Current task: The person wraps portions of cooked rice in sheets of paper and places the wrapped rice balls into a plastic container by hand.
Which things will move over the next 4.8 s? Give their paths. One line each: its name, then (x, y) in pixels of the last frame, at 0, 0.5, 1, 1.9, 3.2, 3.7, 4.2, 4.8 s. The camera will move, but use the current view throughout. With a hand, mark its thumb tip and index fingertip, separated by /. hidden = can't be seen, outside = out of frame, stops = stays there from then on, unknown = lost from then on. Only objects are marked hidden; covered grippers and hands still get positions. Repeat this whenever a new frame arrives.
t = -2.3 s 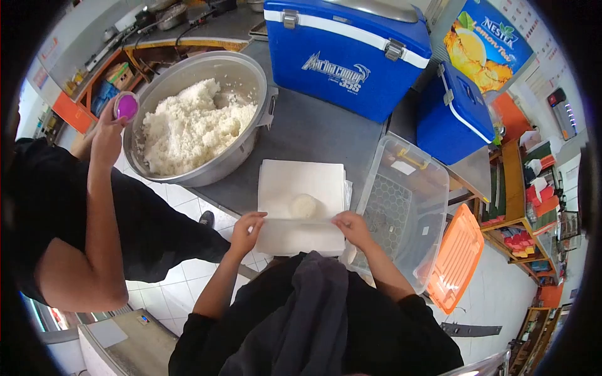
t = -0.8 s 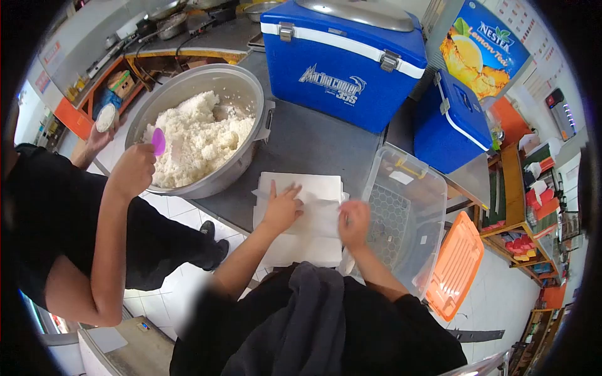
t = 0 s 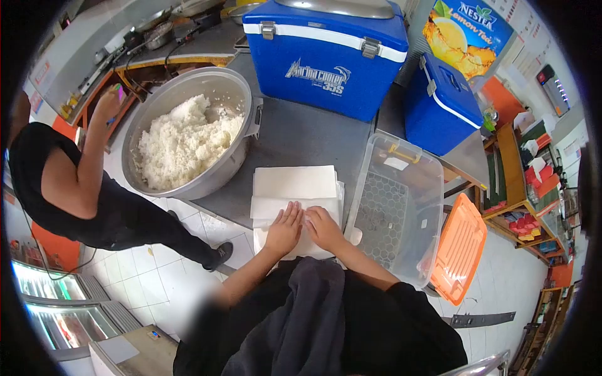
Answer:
rice ball: (301, 211) (298, 210) (300, 213) (352, 215) (357, 224) stops
white paper sheet: (299, 209) (298, 209) (300, 213) (352, 215) hidden hidden hidden hidden
left hand: (298, 226)/(299, 210) (280, 212)/(280, 208) (283, 214)/(283, 213) (337, 232)/(343, 211) (290, 256)/(290, 244) outside outside outside
right hand: (308, 225)/(307, 212) (314, 213)/(315, 204) (314, 216)/(316, 214) (367, 213)/(350, 207) (355, 215)/(355, 208) (318, 246)/(318, 239) (313, 241)/(315, 234) (320, 249)/(320, 240)

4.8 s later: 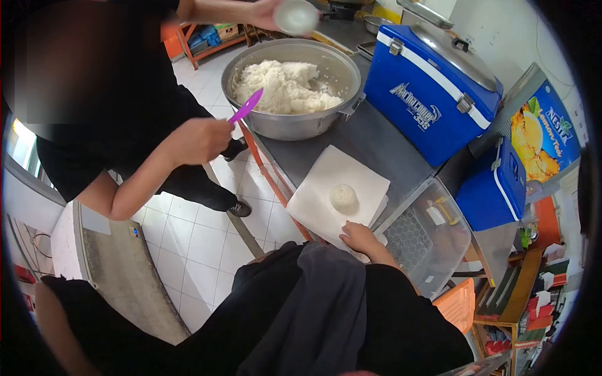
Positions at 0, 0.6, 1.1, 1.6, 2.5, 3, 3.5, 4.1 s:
left hand: (257, 362)/(274, 360) (246, 340)/(261, 339) (249, 298)/(261, 296) (272, 253)/(281, 248) (306, 224)/(311, 217) (315, 211)/(314, 210) (316, 210)/(314, 206) (315, 215)/(316, 203)
right hand: (341, 238)/(345, 231) (342, 237)/(345, 228) (344, 234)/(346, 227) (345, 235)/(347, 225) (341, 240)/(343, 237) (345, 228)/(348, 229) (343, 226)/(347, 227) (342, 221)/(347, 223)

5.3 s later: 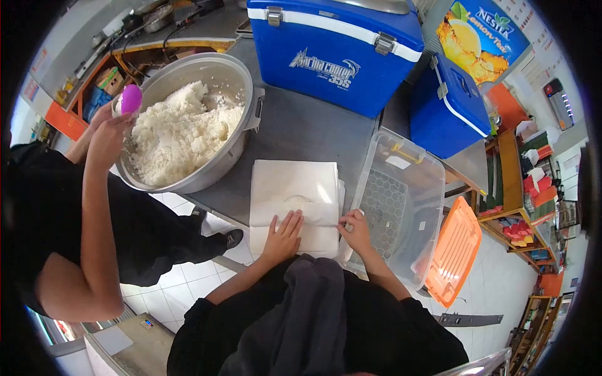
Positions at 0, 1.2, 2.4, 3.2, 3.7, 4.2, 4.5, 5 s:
rice ball: (299, 206) (295, 206) (297, 204) (295, 208) (298, 206) (301, 209) (334, 227) (384, 209)
white paper sheet: (296, 199) (301, 212) (305, 208) (292, 214) (295, 209) (302, 213) (350, 230) (397, 204)
left hand: (297, 238)/(300, 217) (299, 210)/(297, 207) (295, 202)/(292, 201) (279, 226)/(281, 212) (280, 192)/(277, 191) (285, 213)/(286, 209) (320, 231)/(327, 223) (337, 255)/(350, 235)
right hand: (338, 226)/(342, 215) (336, 224)/(342, 214) (300, 227)/(293, 216) (317, 220)/(316, 213) (315, 198)/(316, 190) (314, 214)/(315, 205) (346, 217)/(326, 213) (383, 207)/(382, 206)

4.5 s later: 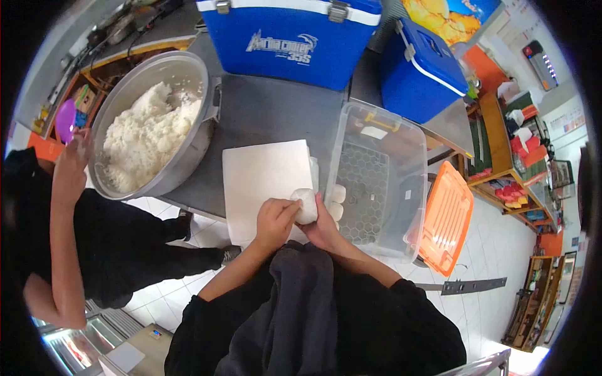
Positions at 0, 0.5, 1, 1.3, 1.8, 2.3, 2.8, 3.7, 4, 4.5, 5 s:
rice ball: (304, 206) (361, 182) (336, 176) (342, 176) stops
rice ball: hidden hidden hidden hidden (268, 190) (268, 190) (268, 190) (268, 190) (264, 188) (263, 179) (274, 189)
white paper sheet: (304, 206) (357, 185) (335, 179) hidden hidden hidden hidden hidden hidden hidden hidden
left hand: (292, 212)/(297, 203) (316, 235)/(326, 212) (280, 222)/(285, 200) (288, 253)/(289, 244) (264, 239)/(262, 227) (258, 230)/(257, 228) (233, 200)/(232, 199) (272, 210)/(270, 192) (266, 196)/(265, 180) (264, 176)/(267, 168) (272, 204)/(275, 193)
right hand: (319, 194)/(299, 193) (361, 180)/(361, 179) (333, 174)/(339, 169) (341, 168)/(353, 163) (290, 234)/(288, 225) (288, 227)/(292, 224) (296, 186)/(301, 187) (296, 162)/(303, 150) (302, 172)/(302, 150) (268, 212)/(262, 194) (302, 198)/(298, 182)

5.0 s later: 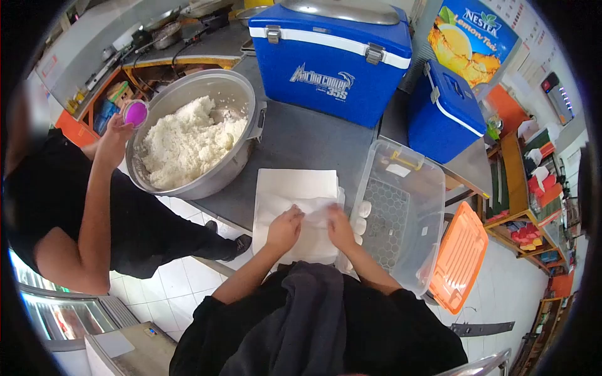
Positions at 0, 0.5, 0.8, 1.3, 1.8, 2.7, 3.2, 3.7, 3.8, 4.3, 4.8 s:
rice ball: (303, 211) (297, 210) (297, 210) (299, 209) (299, 213) (367, 262) (357, 269) (359, 262) stops
white paper sheet: (303, 211) (297, 210) (297, 211) (299, 209) (298, 214) (368, 262) (357, 269) hidden hidden hidden hidden
left hand: (300, 224)/(303, 214) (292, 226)/(286, 211) (278, 218)/(279, 214) (283, 207)/(283, 201) (285, 214)/(287, 207) (327, 273)/(336, 260) (308, 274)/(312, 263) (284, 255)/(286, 245) (284, 256)/(287, 247) (287, 247)/(284, 243) (261, 235)/(262, 232)
right hand: (327, 223)/(325, 208) (312, 226)/(311, 218) (320, 220)/(316, 212) (315, 209)/(317, 202) (311, 224)/(308, 221) (365, 255)/(367, 249) (357, 260)/(360, 257) (338, 234)/(338, 230) (315, 253)/(314, 246) (310, 245)/(314, 243) (326, 229)/(325, 228)

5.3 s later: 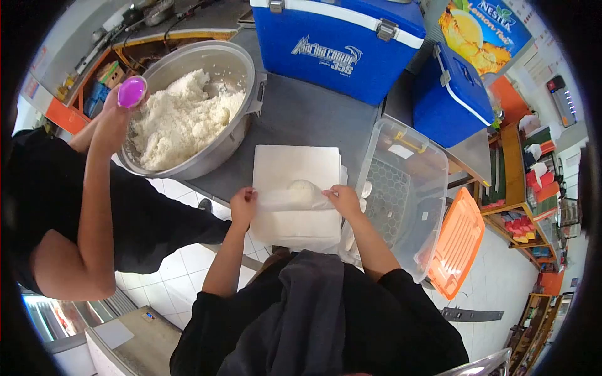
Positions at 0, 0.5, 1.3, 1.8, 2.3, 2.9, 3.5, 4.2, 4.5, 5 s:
rice ball: (302, 193) (302, 193) (302, 193) (305, 191) (302, 193) (302, 191) (310, 191) (384, 215) (366, 230) (368, 227)
white paper sheet: (297, 188) (300, 188) (304, 178) (306, 189) (302, 194) (302, 191) (311, 191) (384, 215) (366, 230) (368, 227)
left hand: (254, 194)/(253, 190) (302, 220)/(303, 200) (304, 184)/(305, 166) (300, 205)/(303, 194) (291, 214)/(294, 195) (285, 181)/(281, 176) (295, 198)/(294, 195) (338, 262)/(351, 246) (326, 266)/(334, 251) (283, 238)/(282, 226)
right hand: (324, 192)/(330, 193) (337, 207)/(345, 198) (349, 183)/(347, 175) (315, 207)/(312, 196) (315, 206)/(315, 198) (319, 180)/(320, 168) (324, 198)/(319, 190) (384, 214)/(383, 211) (363, 226)/(368, 221) (374, 204)/(385, 195)

